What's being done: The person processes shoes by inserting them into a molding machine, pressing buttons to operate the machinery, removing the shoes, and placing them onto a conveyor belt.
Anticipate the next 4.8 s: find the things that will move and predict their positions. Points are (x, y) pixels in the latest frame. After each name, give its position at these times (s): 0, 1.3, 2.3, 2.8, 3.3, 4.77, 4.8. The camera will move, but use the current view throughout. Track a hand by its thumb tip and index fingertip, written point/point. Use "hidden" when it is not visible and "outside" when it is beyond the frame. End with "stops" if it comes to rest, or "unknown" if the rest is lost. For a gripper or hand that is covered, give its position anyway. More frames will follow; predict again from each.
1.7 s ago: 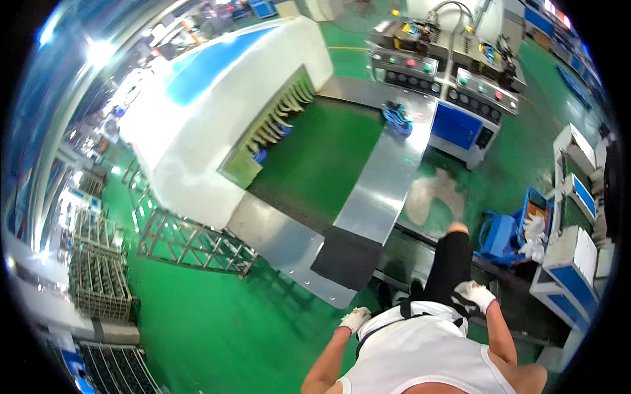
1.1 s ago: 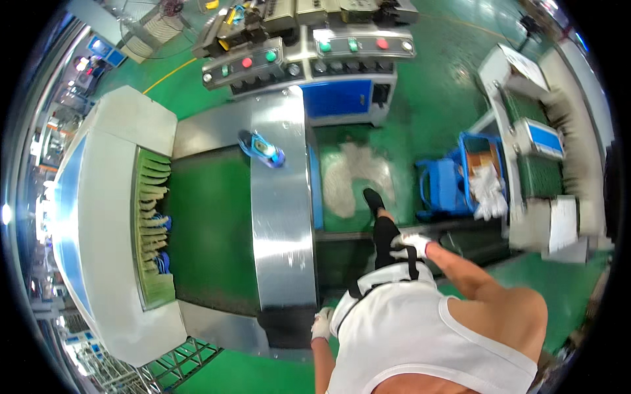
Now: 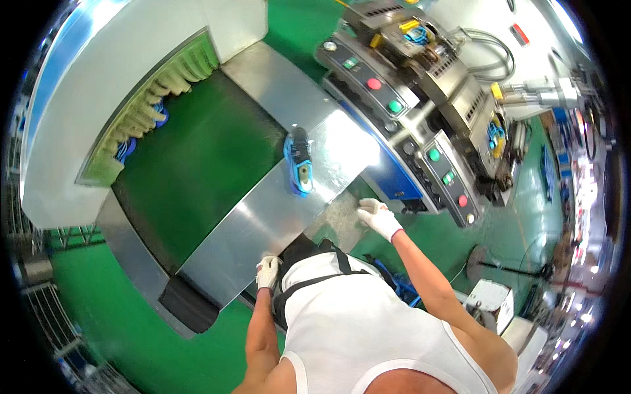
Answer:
black mat: (189, 303) (189, 303) (204, 306) (189, 299) (230, 269) (235, 267) (235, 267)
black and blue sneaker: (299, 162) (309, 163) (312, 164) stops
left hand: (275, 258)/(273, 258) (196, 312)/(187, 319) (208, 321)/(201, 326) (211, 292)/(205, 292) (263, 244)/(257, 244) (256, 264)/(242, 269) (256, 264)/(241, 269)
right hand: (359, 211)/(362, 204) (313, 170)/(331, 158) (315, 173)/(332, 159) (313, 175)/(333, 159) (312, 176)/(333, 158) (312, 176)/(324, 163) (312, 176)/(324, 164)

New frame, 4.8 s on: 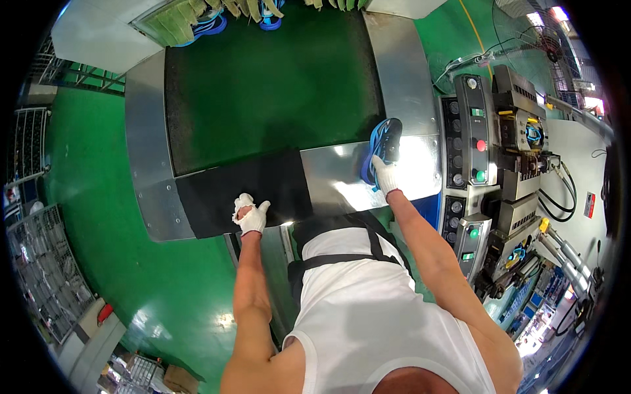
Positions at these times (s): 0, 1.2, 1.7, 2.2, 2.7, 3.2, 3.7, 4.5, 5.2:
black mat: (245, 194) (228, 193) (248, 190) (296, 181) (329, 176) (338, 179) (334, 176) (338, 179) (341, 176)
black and blue sneaker: (382, 152) (409, 142) (416, 111) stops
left hand: (267, 204)/(249, 199) (284, 198)/(276, 196) (301, 197)/(293, 195) (352, 190)/(344, 188) (388, 186)/(379, 182) (322, 209)/(326, 185) (304, 218)/(303, 188) (301, 210)/(309, 183) (314, 215)/(327, 196)
right hand: (372, 160)/(387, 156) (406, 145)/(416, 148) (407, 156)/(420, 148) (400, 222)/(404, 213) (402, 215)/(405, 206) (397, 216)/(403, 207) (366, 212)/(376, 192) (371, 214)/(379, 198) (373, 257)/(384, 250)

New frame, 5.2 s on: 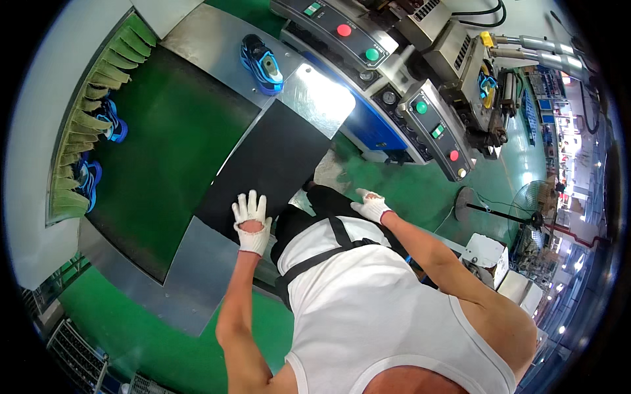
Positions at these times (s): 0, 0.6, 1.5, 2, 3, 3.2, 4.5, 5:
left hand: (268, 220)/(262, 198) (280, 199)/(276, 180) (259, 174)/(264, 178) (236, 194)/(249, 191) (246, 216)/(248, 214) (240, 212)/(241, 210) (257, 61)/(239, 52) (253, 62)/(236, 52)
right hand: (351, 204)/(358, 189) (365, 217)/(372, 206) (384, 225)/(389, 218) (375, 217)/(380, 210) (357, 207)/(362, 198) (356, 209)/(362, 200) (402, 192)/(399, 194) (379, 179)/(370, 184)

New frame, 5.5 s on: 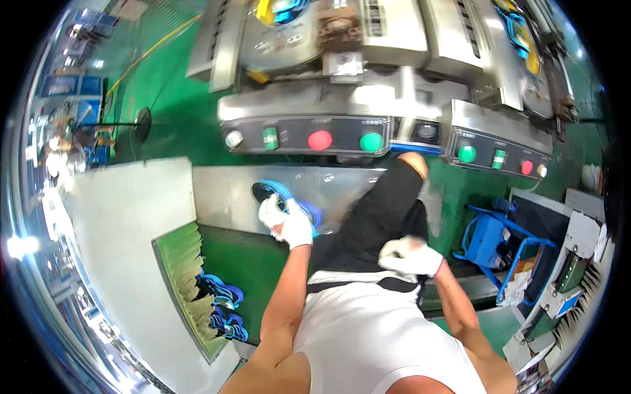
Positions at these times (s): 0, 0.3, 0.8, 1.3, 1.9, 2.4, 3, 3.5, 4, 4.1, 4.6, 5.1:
black and blue sneaker: (220, 291) (220, 291) (223, 287) (255, 223) (344, 224) (375, 193) (414, 198) (348, 47) outside outside outside outside
black and blue sneaker: (289, 9) (289, 9) (289, 9) (289, 9) (289, 9) (289, 9) outside (215, 203) (229, 203) (228, 204) stops
left hand: (290, 201)/(275, 196) (276, 227)/(255, 217) (219, 279)/(211, 286) (235, 241)/(227, 205) (346, 195)/(366, 186) (243, 39)/(232, 19) outside (208, 211)/(190, 207) (234, 209)/(219, 202) (233, 211)/(217, 204) (229, 216)/(214, 208) (227, 210)/(213, 205)
right hand: (383, 262)/(388, 261) (391, 239)/(396, 234) (372, 244)/(375, 229) (352, 222)/(330, 222) (379, 247)/(369, 215) (407, 245)/(394, 183) (425, 239)/(441, 196) (346, 74)/(348, 65) outside outside (237, 60)/(259, 11) (324, 218)/(322, 170)

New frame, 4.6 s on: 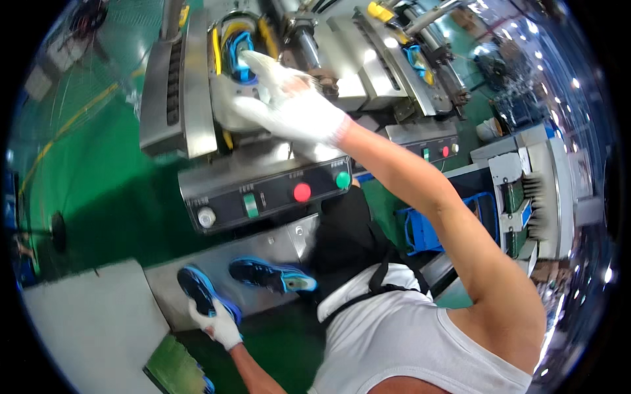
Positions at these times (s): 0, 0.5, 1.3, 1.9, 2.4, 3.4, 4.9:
black and blue sneaker: (272, 276) (272, 276) (230, 274) (236, 273) (236, 273) (236, 273) hidden
black and blue sneaker: hidden hidden outside outside (267, 379) (502, 203) (450, 63)
black and blue sneaker: (416, 61) (416, 61) (416, 61) (416, 61) (416, 61) (416, 61) (377, 239)
left hand: (213, 301)/(192, 300) (211, 295)/(191, 295) (210, 286)/(193, 288) outside (260, 384)/(256, 386) (473, 200)/(480, 190) (382, 241)/(393, 231)
right hand: (239, 109)/(253, 60) (336, 253)/(327, 210) (256, 298)/(245, 259) (369, 217)/(361, 198) (388, 224)/(380, 203) (437, 230)/(436, 211) (455, 68)/(451, 78)

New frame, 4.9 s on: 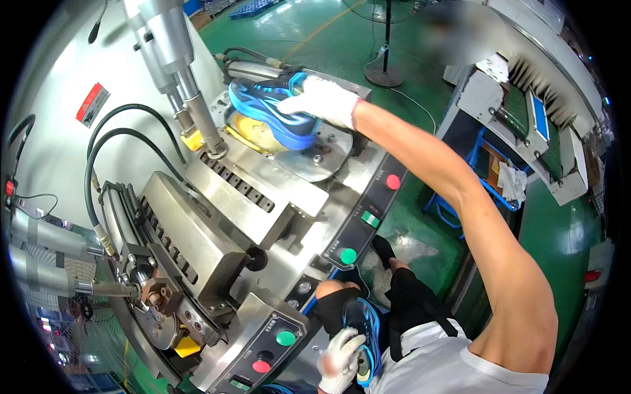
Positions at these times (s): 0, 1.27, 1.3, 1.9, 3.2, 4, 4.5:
black and blue sneaker: hidden hidden hidden hidden (362, 366) (521, 124) hidden
black and blue sneaker: (274, 113) (277, 137) (277, 137) (277, 137) hidden hidden hidden
black and blue sneaker: (363, 337) (371, 343) (380, 339) (554, 177) hidden (555, 136) (555, 136)
left hand: (357, 350)/(362, 337) (351, 332)/(348, 317) (357, 328)/(355, 312) (495, 298)/(509, 281) (349, 372)/(345, 373) (409, 336)/(403, 324) (371, 387)/(365, 382)
right hand: (282, 115)/(302, 112) (375, 334)/(370, 286) (389, 340)/(386, 291) (540, 197)/(544, 189) (414, 361)/(385, 342) (514, 136)/(515, 127) (500, 118)/(509, 115)

